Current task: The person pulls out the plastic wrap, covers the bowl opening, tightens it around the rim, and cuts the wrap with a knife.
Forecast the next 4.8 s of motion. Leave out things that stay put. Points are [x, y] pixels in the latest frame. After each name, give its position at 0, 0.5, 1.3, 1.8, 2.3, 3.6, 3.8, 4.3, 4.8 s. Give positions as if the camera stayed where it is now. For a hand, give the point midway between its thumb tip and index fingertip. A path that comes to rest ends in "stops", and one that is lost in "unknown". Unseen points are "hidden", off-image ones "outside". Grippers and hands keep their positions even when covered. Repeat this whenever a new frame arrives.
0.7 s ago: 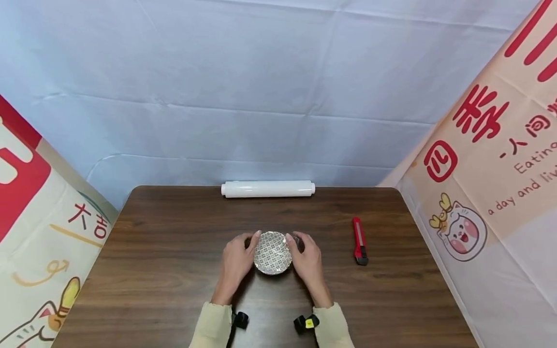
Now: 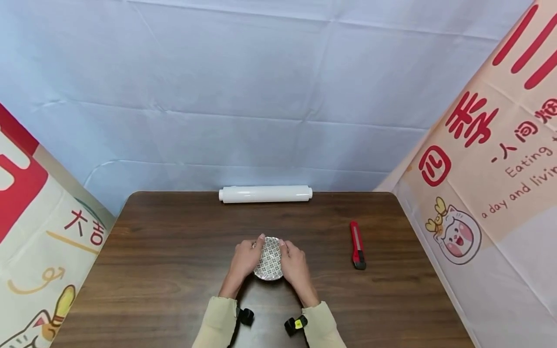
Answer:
left hand: [270, 244] [268, 238] [272, 242] [270, 243] [267, 242] [258, 261] [259, 261] [259, 259] [258, 249]
right hand: [285, 244] [288, 247] [287, 243] [282, 240] [285, 244] [289, 261] [289, 261] [293, 258] [293, 252]

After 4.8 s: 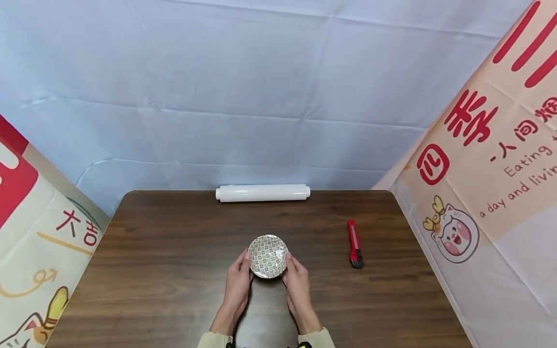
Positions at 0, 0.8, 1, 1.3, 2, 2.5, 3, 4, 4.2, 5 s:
right hand: [291, 252] [292, 249] [295, 246] [292, 249] [289, 248] [289, 246] [290, 250] [285, 245] [286, 245] [287, 240]

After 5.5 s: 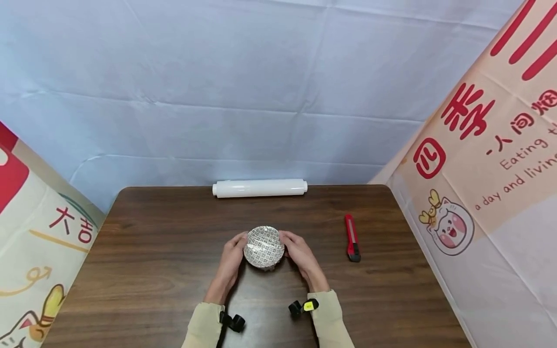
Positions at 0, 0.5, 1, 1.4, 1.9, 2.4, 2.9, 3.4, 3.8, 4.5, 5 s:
left hand: [254, 234] [256, 232] [257, 231] [259, 235] [260, 250] [257, 246] [252, 249] [249, 237] stops

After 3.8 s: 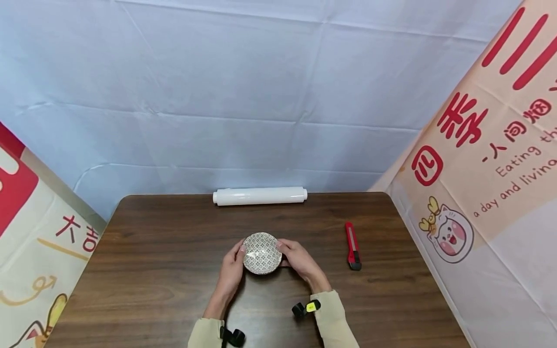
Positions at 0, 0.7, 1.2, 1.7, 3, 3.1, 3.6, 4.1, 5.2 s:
left hand: [251, 243] [254, 243] [254, 245] [253, 243] [250, 261] [250, 259] [250, 255] [249, 260] [253, 258]

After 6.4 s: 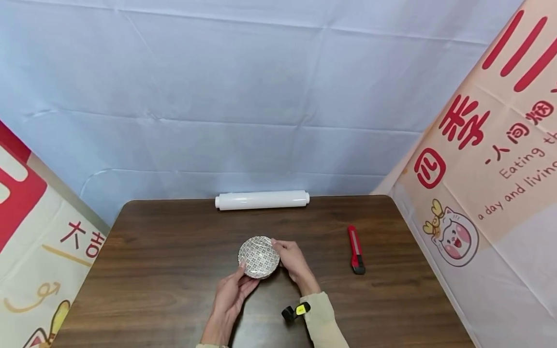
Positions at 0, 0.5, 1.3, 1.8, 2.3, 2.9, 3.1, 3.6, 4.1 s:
right hand: [276, 243] [284, 250] [278, 246] [278, 245] [275, 248] [278, 255] [281, 250] stops

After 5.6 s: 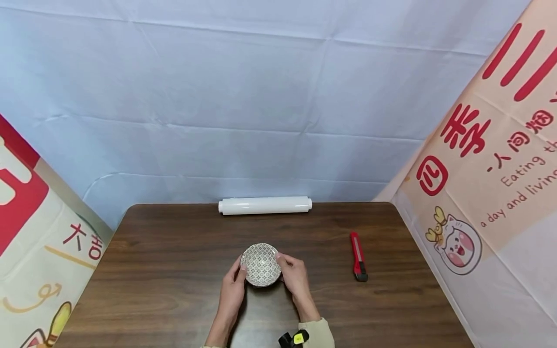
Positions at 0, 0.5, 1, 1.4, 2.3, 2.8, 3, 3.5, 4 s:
left hand: [250, 259] [248, 252] [250, 252] [251, 251] [243, 261] [247, 267] [247, 267] [249, 271] [256, 277]

